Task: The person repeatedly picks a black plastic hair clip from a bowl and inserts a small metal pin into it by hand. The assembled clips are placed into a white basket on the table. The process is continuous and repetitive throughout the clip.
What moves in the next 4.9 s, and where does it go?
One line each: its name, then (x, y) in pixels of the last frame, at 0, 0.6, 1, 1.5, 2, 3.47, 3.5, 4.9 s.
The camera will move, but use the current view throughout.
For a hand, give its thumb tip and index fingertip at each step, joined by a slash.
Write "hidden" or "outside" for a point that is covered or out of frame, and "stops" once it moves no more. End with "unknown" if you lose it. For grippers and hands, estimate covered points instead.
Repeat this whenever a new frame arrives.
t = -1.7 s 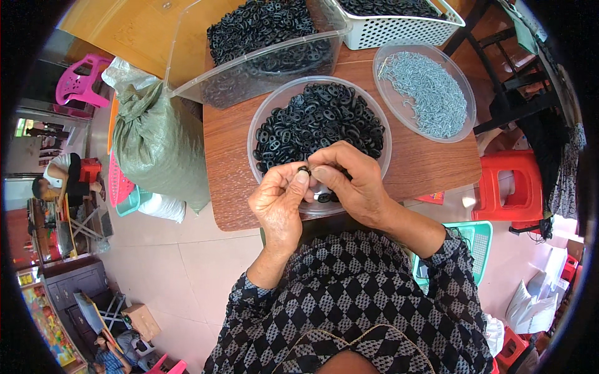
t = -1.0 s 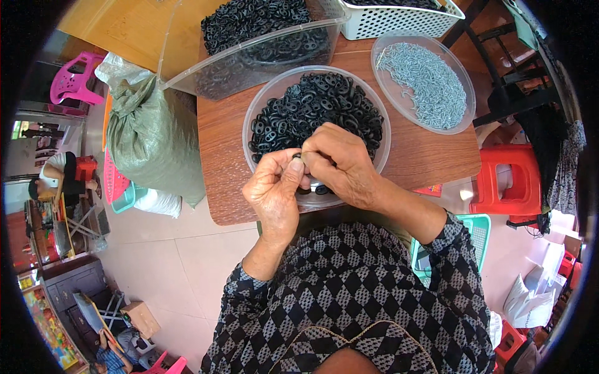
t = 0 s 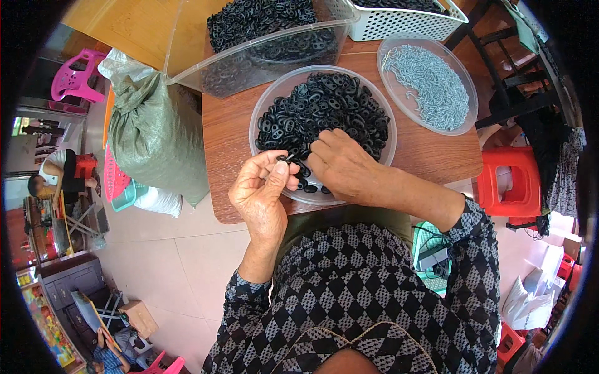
black plastic clip piece: (283, 160) (301, 154) (304, 155) (301, 152) (307, 156) (319, 160) stops
small metal pin: (290, 156) (308, 151) (312, 153) (307, 147) hidden hidden hidden hidden
left hand: (283, 160)/(282, 152) (301, 154)/(301, 147) (302, 157)/(303, 151) (300, 153)/(300, 146) (307, 159)/(304, 145) (318, 164)/(311, 144) (318, 164)/(311, 144) (319, 160)/(318, 146)
right hand: (325, 174)/(323, 167) (325, 162)/(321, 148) (330, 160)/(326, 155) (326, 160)/(320, 156) (336, 151)/(326, 143) (334, 154)/(327, 148) (334, 154)/(328, 148) (333, 168)/(330, 153)

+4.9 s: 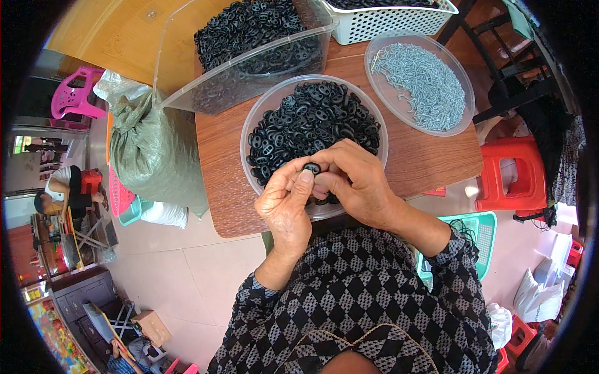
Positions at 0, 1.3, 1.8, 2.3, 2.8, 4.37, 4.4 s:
left hand: (309, 172)/(308, 158) (316, 176)/(314, 154) (318, 178)/(313, 154) (318, 181)/(313, 156) (316, 183)/(308, 155) stops

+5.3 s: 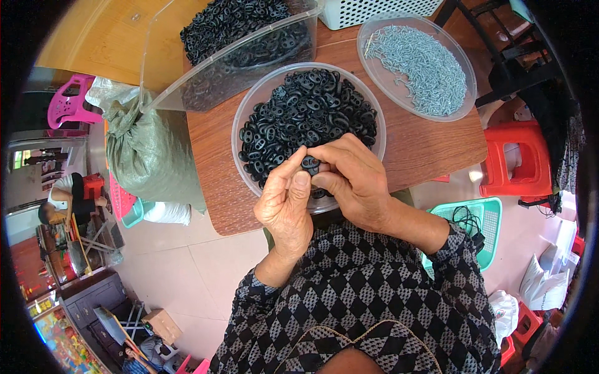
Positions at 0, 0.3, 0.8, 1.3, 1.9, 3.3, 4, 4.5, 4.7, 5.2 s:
black plastic clip piece: (310, 165) (310, 166) (311, 168) (306, 167) (312, 166) (313, 166) (315, 170) (317, 168) (325, 158) hidden
black plastic clip piece: (310, 164) (310, 164) (311, 167) (306, 164) (312, 164) (313, 164) (315, 168) (318, 167) (325, 157) hidden
left hand: (308, 174)/(299, 152) (307, 173)/(300, 152) (310, 177)/(302, 156) (304, 173)/(292, 153) (311, 176)/(300, 154) (312, 179)/(301, 155) (314, 181)/(302, 159) (310, 174)/(305, 154) (316, 167)/(310, 144) (247, 167)/(237, 154)
right hand: (319, 179)/(316, 153) (323, 174)/(317, 155) (323, 164)/(318, 162) (315, 181)/(314, 159) (318, 180)/(318, 155) (318, 182)/(320, 152) (319, 181)/(321, 156) (322, 180)/(324, 157) (330, 167)/(329, 149) outside

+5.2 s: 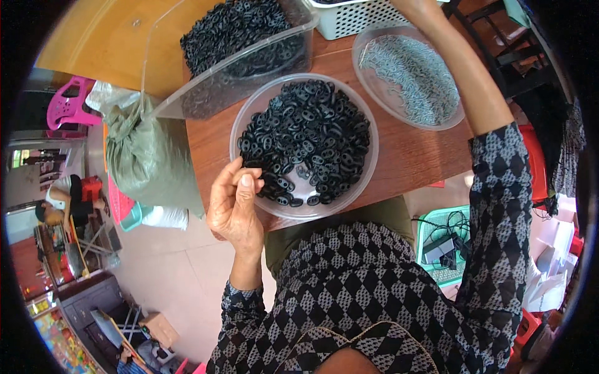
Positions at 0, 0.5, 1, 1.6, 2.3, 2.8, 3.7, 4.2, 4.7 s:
small metal pin: hidden hidden hidden (353, 133) (331, 150) (322, 163) hidden hidden hidden
left hand: (247, 175)/(237, 162) (296, 186)/(298, 180) (304, 178)/(310, 172) (310, 173)/(311, 156) (317, 167)/(308, 149) (321, 172)/(311, 156) (308, 172)/(306, 167) (312, 175)/(311, 170) (314, 176)/(313, 172)
right hand: outside (372, 71)/(370, 63) (371, 107)/(370, 102) (365, 139)/(363, 133) (339, 154)/(337, 156) (334, 165)/(336, 166) (386, 114)/(384, 107) (400, 86)/(397, 81) (402, 90)/(400, 89)

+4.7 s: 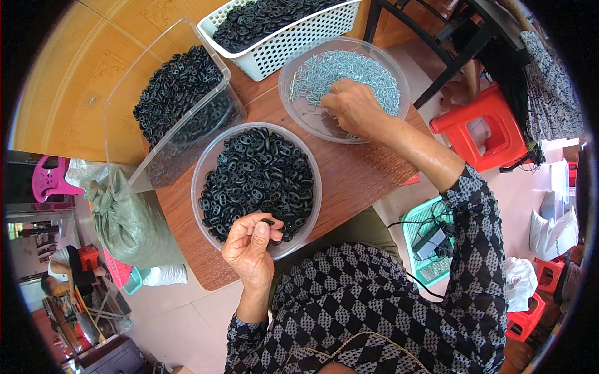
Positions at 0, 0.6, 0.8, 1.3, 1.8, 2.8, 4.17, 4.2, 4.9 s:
black plastic clip piece: (268, 222) (266, 222) (266, 223) (266, 223) (266, 220) (255, 224) (235, 220) (233, 221) (223, 219)
small metal pin: hidden hidden hidden hidden hidden (259, 222) (237, 218) (235, 219) (227, 217)
right hand: (335, 110)/(333, 109) (328, 116)/(330, 116) (328, 114)/(327, 113) (312, 115)/(312, 114) (312, 110)/(316, 109) (266, 221)/(261, 218) (245, 219)/(247, 214) (242, 218)/(246, 213) (238, 220)/(244, 216)

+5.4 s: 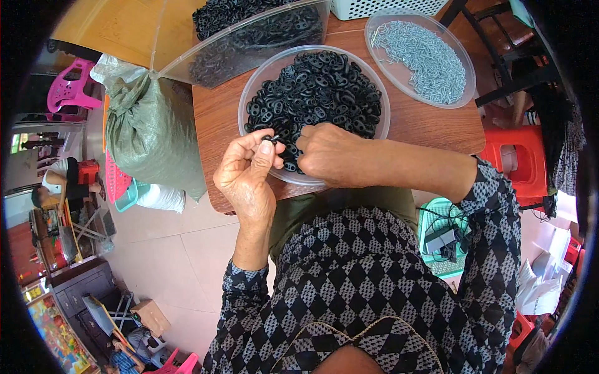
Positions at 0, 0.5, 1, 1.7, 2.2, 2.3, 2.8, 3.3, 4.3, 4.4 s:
black plastic clip piece: (269, 139) (275, 138) (284, 129) (287, 131) (303, 135) (301, 134) (307, 141) (310, 140) (312, 130) (313, 130)
small metal pin: (276, 137) (282, 135) (291, 125) (294, 127) (303, 130) (304, 131) (312, 134) (312, 135) hidden hidden
black plastic clip piece: hidden (307, 141) (312, 135) (314, 128) (314, 130) (312, 130) (315, 123) (313, 127) stops
left hand: (269, 140)/(268, 133) (273, 138)/(274, 131) (284, 129)/(283, 122) (285, 132)/(285, 123) (299, 136)/(299, 123) (299, 136)/(298, 124) (305, 141)/(300, 124) (310, 143)/(299, 124) (311, 134)/(305, 115) (311, 134)/(305, 116)
right hand: (321, 170)/(319, 164) (317, 144)/(315, 133) (320, 139)/(313, 122) (320, 126)/(312, 119) (321, 126)/(315, 125) (320, 128)/(312, 123) (326, 122)/(317, 116) (324, 124)/(315, 118) (324, 144)/(323, 122) (324, 144)/(323, 121)

